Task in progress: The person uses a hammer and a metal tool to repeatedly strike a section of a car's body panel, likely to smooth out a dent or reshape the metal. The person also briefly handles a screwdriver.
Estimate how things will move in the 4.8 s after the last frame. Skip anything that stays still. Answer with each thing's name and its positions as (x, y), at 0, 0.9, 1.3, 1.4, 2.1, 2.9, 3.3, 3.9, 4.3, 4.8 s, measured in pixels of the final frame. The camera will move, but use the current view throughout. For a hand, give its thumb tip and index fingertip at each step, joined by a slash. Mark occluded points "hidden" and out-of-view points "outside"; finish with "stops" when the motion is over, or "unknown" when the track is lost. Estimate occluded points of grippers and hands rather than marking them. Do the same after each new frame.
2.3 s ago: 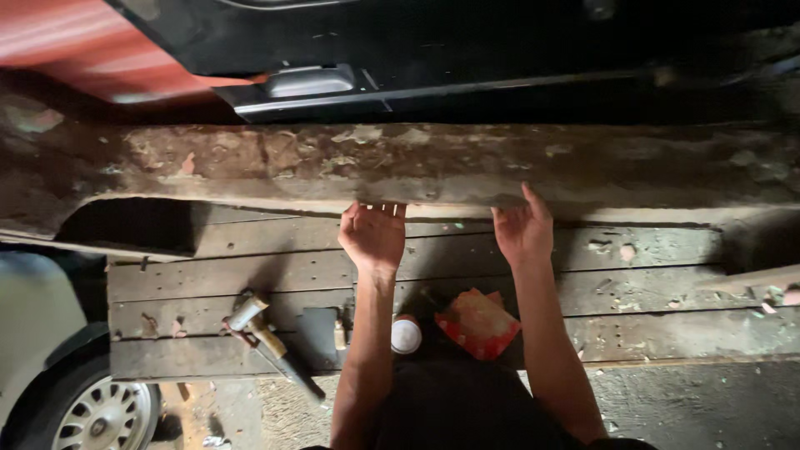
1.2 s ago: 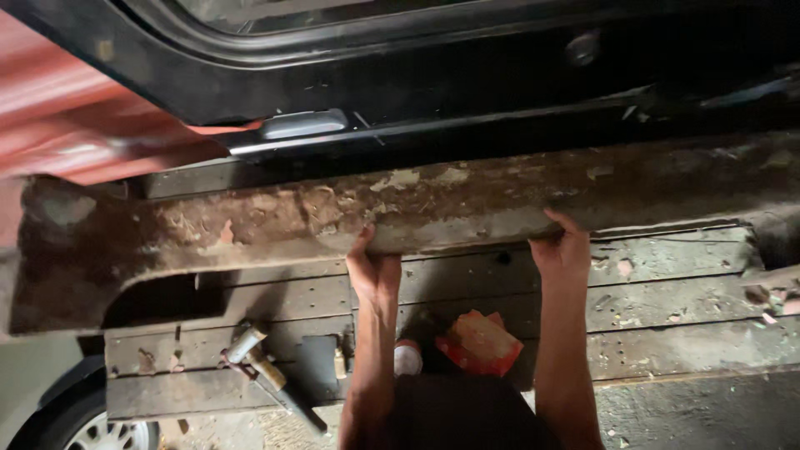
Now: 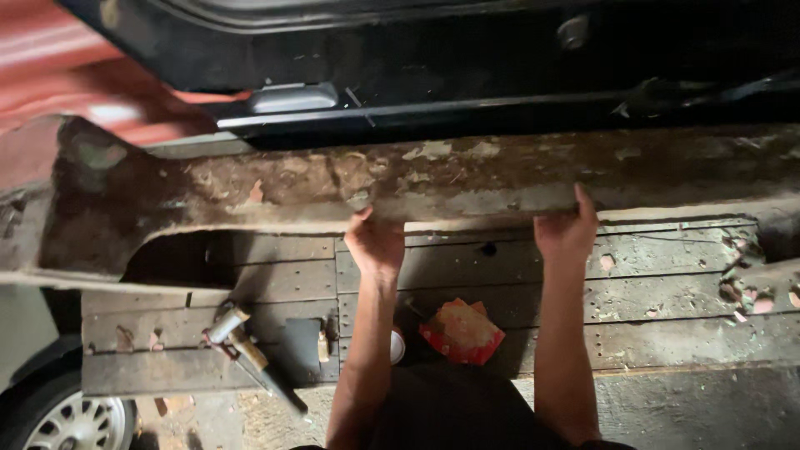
long rusty metal bumper panel: (506, 181) (490, 159) stops
steel hammer with black grip: (246, 351) (246, 351) (246, 351) (246, 351) (246, 351) (246, 351) (252, 355) (269, 361) (297, 377) (378, 398)
left hand: (367, 209)/(371, 197) (204, 275)/(214, 240) (121, 366)/(130, 331) (120, 384)/(130, 351) (141, 428)/(130, 422) (187, 436)/(185, 413) (240, 399)/(207, 389) (262, 396)/(245, 394) outside/(256, 429) outside
right hand: (579, 184)/(569, 176) (285, 242)/(285, 223) (226, 316)/(220, 293) (228, 328)/(220, 306) (178, 417)/(177, 407) (213, 424)/(217, 406) (241, 405)/(242, 390) (250, 402)/(249, 387) (232, 426)/(233, 400) (325, 447)/(330, 432)

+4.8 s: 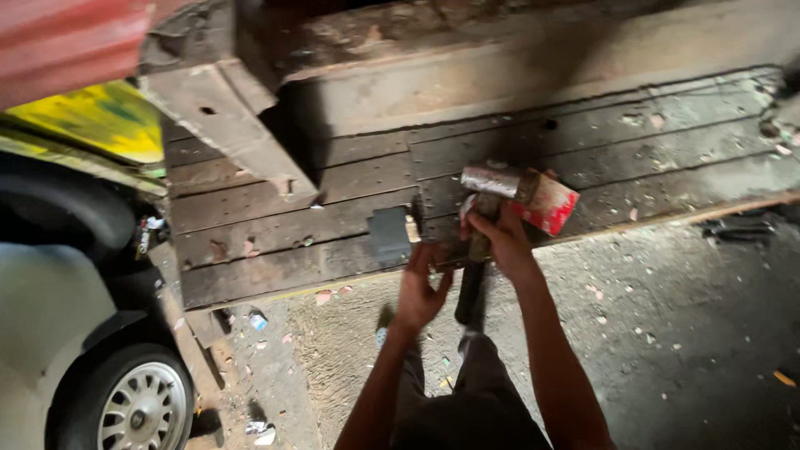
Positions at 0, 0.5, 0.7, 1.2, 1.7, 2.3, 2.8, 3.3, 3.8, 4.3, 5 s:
steel hammer with black grip: (485, 225) (575, 211) (585, 211) (589, 219) (577, 199) (480, 213) (411, 222) (379, 171) (354, 148) (369, 114) (369, 110)
black and yellow screwdriver: (514, 192) (514, 192) (514, 192) (515, 187) (511, 180) (416, 253) (357, 230) (315, 170) (262, 135) (264, 92) (249, 74)
left hand: (448, 271)/(445, 248) (531, 179)/(536, 168) (539, 169)/(549, 150) (532, 175)/(538, 153) (534, 162)/(536, 146) (410, 249)/(407, 220) (343, 250)/(322, 211) (293, 179)/(262, 137) (207, 141)/(168, 88) (203, 88)/(162, 33) (173, 46)/outside
right hand: (474, 215)/(476, 203) (586, 177)/(586, 168) (596, 171)/(597, 166) (598, 177)/(596, 175) (590, 166)/(586, 157) (474, 209)/(471, 198) (369, 224)/(373, 216) (318, 169)/(322, 155) (251, 126)/(260, 117) (244, 67)/(245, 70) (250, 32)/(253, 40)

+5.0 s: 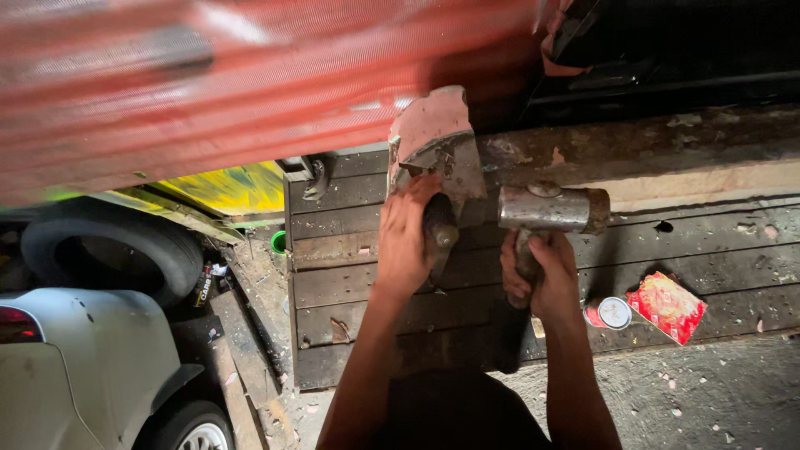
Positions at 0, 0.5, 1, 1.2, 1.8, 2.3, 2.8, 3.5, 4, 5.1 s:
steel hammer with black grip: (534, 250) (526, 250) (602, 283) (555, 238) (546, 248) (506, 210) (539, 239) (503, 249) (536, 281) (511, 230)
black and yellow screwdriver: (440, 220) (438, 178) (446, 170) (410, 167) (425, 202) (420, 174) (365, 184) (394, 176) (408, 162) (359, 186)
left hand: (432, 228)/(434, 184) (425, 196)/(437, 157) (433, 189)/(444, 153) (407, 187)/(414, 149) (418, 213)/(432, 174) (415, 194)/(431, 147) (380, 188)/(375, 168) (387, 193)/(397, 155) (396, 181)/(403, 135) (395, 178)/(368, 168)
right hand: (536, 239)/(517, 234) (501, 247)/(505, 213) (513, 244)/(517, 213) (524, 211)/(541, 182) (518, 233)/(522, 233) (484, 195)/(494, 183) (509, 224)/(517, 226) (470, 242)/(477, 229) (449, 235)/(456, 193) (473, 218)/(487, 203)

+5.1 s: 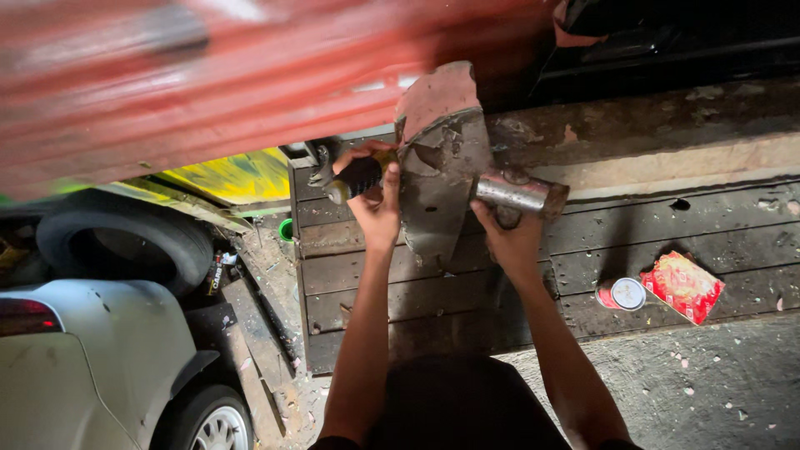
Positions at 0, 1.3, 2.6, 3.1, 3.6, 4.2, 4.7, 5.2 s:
long rusty metal bumper panel: (725, 127) (692, 94) (703, 86) (701, 93) (711, 105) (693, 108) stops
steel hammer with black grip: (512, 215) (516, 170) (512, 171) (508, 170) (521, 163) (516, 165) (514, 161) (512, 155)
black and yellow screwdriver: (360, 175) (365, 129) (369, 137) (368, 133) (368, 133) (359, 147) (376, 144) (398, 122)
left hand: (395, 166)/(368, 157) (388, 132)/(371, 114) (387, 135)/(377, 124) (386, 131)/(375, 118) (388, 138)/(369, 120) (391, 143)/(366, 128) (406, 142)/(388, 126) (424, 118)/(405, 107)
right hand: (474, 204)/(489, 188) (482, 165)/(505, 158) (495, 165)/(501, 163) (493, 159)/(499, 158) (489, 160)/(506, 149) (475, 158)/(499, 149) (475, 153)/(492, 145) (475, 147)/(501, 135)

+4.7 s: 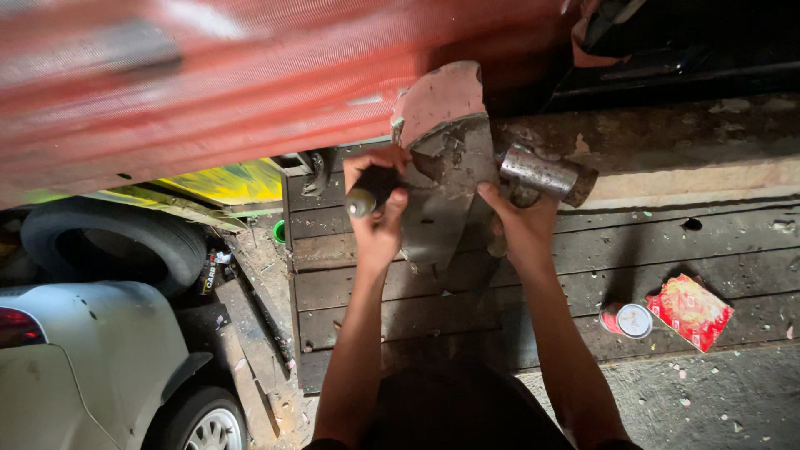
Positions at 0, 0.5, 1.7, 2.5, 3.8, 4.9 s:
steel hammer with black grip: (529, 196) (527, 190) (503, 285) (565, 273) (551, 259) (497, 249)
black and yellow screwdriver: (372, 189) (398, 159) (416, 160) (421, 169) (336, 184) (409, 162)
left hand: (407, 189)/(387, 166) (429, 155)/(407, 140) (410, 175)/(411, 131) (418, 188)/(406, 129) (378, 178)/(325, 147) (435, 153)/(410, 140)
right hand: (485, 186)/(504, 175) (485, 179)/(514, 166) (457, 262)/(461, 221) (541, 273)/(540, 258) (513, 244)/(540, 219) (456, 246)/(466, 218)

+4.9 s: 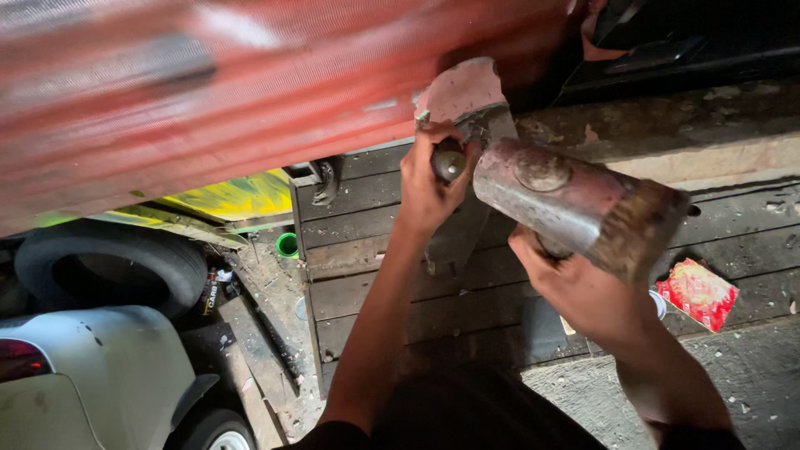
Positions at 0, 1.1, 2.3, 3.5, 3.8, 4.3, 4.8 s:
steel hammer with black grip: (565, 235) (694, 309) (575, 224) (558, 266) (533, 305) (546, 310) (576, 307)
black and yellow screwdriver: (449, 159) (454, 163) (375, 171) (379, 241) (403, 282) (448, 287) (477, 296)
pink and grey chip of body filler: hidden hidden hidden (428, 220) (447, 266) (477, 288) (517, 301)
left hand: (474, 149)/(452, 136) (472, 154)/(462, 131) (402, 145)/(383, 147) (415, 230)/(408, 230) (436, 272)/(428, 274) (472, 275)/(467, 276) (499, 292)/(476, 282)
right hand: (520, 235)/(530, 206) (635, 255)/(644, 247) (539, 215)/(561, 189) (527, 263)/(536, 240) (509, 306)/(512, 281) (521, 313)/(528, 313) (548, 305)/(556, 300)

